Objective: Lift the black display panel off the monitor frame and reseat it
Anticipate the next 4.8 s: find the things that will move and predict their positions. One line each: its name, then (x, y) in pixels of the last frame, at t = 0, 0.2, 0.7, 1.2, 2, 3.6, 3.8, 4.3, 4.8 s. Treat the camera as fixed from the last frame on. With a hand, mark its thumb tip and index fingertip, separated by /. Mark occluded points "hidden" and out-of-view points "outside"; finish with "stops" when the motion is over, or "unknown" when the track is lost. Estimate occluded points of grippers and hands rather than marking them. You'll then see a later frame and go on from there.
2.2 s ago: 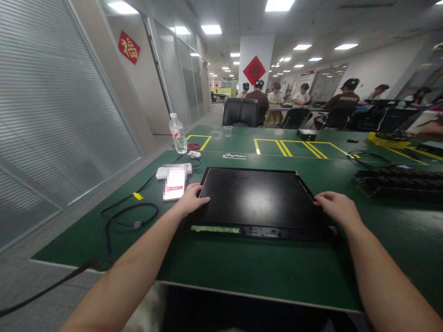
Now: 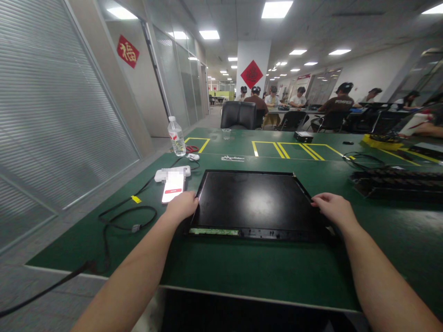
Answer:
black display panel: (253, 199) (253, 199) (254, 197) (254, 195) (253, 193) (253, 192) stops
left hand: (197, 199)/(195, 204) (198, 199)/(196, 204) (195, 196)/(195, 203) (195, 195)/(192, 197) (204, 186)/(195, 189) (208, 185)/(204, 182) (207, 186)/(205, 182) (210, 183)/(207, 181) (207, 182)/(209, 178)

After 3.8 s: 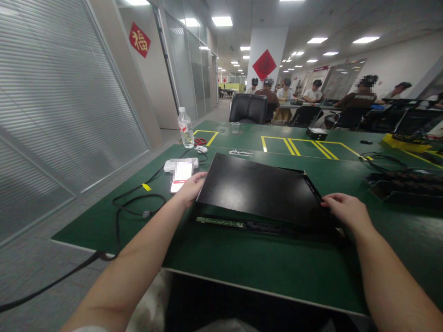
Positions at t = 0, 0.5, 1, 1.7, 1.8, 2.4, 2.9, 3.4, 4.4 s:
black display panel: (260, 186) (260, 186) (261, 184) (263, 180) (264, 178) (272, 172) (283, 177) (361, 172) (377, 177)
left hand: (214, 178)/(212, 174) (218, 175)/(214, 174) (215, 174)/(217, 170) (215, 178)/(216, 164) (214, 178)/(215, 163) (205, 171)/(210, 161) (214, 172)/(215, 170) (222, 182)/(218, 177) (225, 189)/(222, 184)
right hand: (324, 198)/(322, 201) (324, 198)/(322, 201) (323, 198)/(322, 201) (328, 195)/(325, 198) (324, 194)/(325, 200) (343, 187)/(337, 182) (360, 190)/(350, 180) (375, 191)/(391, 187) (382, 182)/(390, 182)

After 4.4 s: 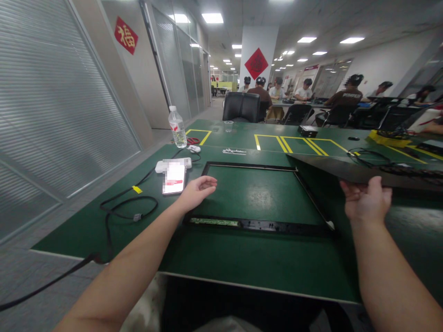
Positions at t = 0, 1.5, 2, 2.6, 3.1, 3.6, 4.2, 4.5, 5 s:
black display panel: (363, 172) (358, 174) (357, 173) (334, 151) (304, 162) (284, 175) (276, 160) (270, 166) (265, 175)
left hand: (219, 189)/(216, 183) (218, 193)/(218, 189) (218, 194)/(218, 190) (217, 192)/(217, 187) (209, 180)/(207, 177) (207, 175)/(208, 172) (205, 176)/(200, 163) (208, 179)/(202, 167) (209, 185)/(203, 175)
right hand: (368, 176)/(375, 176) (355, 184)/(365, 183) (346, 187)/(359, 186) (358, 181)/(365, 173) (349, 184)/(353, 175) (350, 187)/(354, 180) (324, 191)/(327, 181) (317, 192)/(319, 181) (312, 194)/(314, 184)

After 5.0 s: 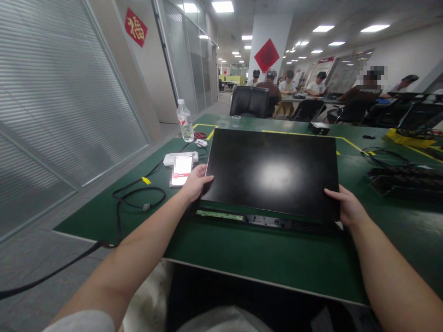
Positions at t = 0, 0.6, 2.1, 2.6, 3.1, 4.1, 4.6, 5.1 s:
black display panel: (272, 171) (269, 174) (268, 176) stops
right hand: (321, 193)/(323, 183) (319, 189)/(319, 186) (314, 192)/(317, 186) (313, 191)/(316, 187) stops

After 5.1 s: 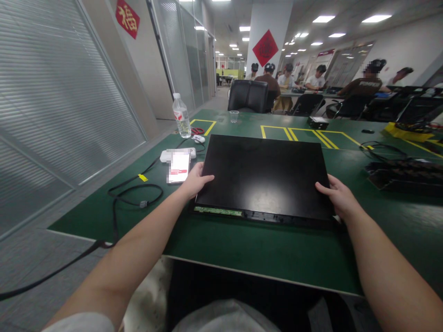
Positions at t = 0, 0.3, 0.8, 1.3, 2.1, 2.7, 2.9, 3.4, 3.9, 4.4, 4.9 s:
black display panel: (265, 173) (265, 173) (265, 174) (264, 172) (252, 171) (251, 172) (254, 176) (256, 178) stops
left hand: (216, 178)/(210, 166) (215, 178)/(209, 166) (215, 178)/(209, 165) (215, 177)/(208, 165) (200, 167)/(205, 156) (203, 169)/(205, 161) (208, 172)/(209, 164) (213, 175)/(211, 168) (214, 176)/(212, 168) stops
right hand: (310, 183)/(313, 174) (309, 184)/(314, 175) (309, 184)/(313, 175) (309, 185)/(313, 175) (324, 176)/(327, 170) (323, 177)/(328, 176) (325, 177)/(332, 177) (324, 180)/(328, 179) (315, 182)/(318, 184) (312, 187)/(313, 188) (313, 188)/(314, 188)

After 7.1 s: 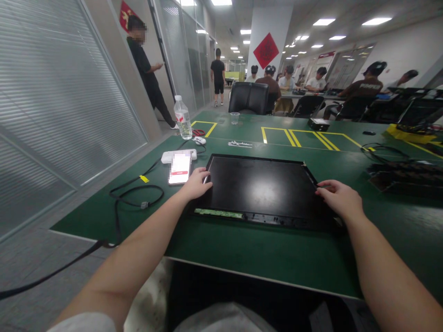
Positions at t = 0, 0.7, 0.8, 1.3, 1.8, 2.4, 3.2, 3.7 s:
left hand: (211, 184)/(211, 177) (225, 206)/(229, 199) (224, 208)/(229, 200) (224, 209)/(231, 204) (223, 208)/(231, 205) (223, 208)/(231, 204) (205, 180)/(204, 179) (200, 183)/(201, 183)

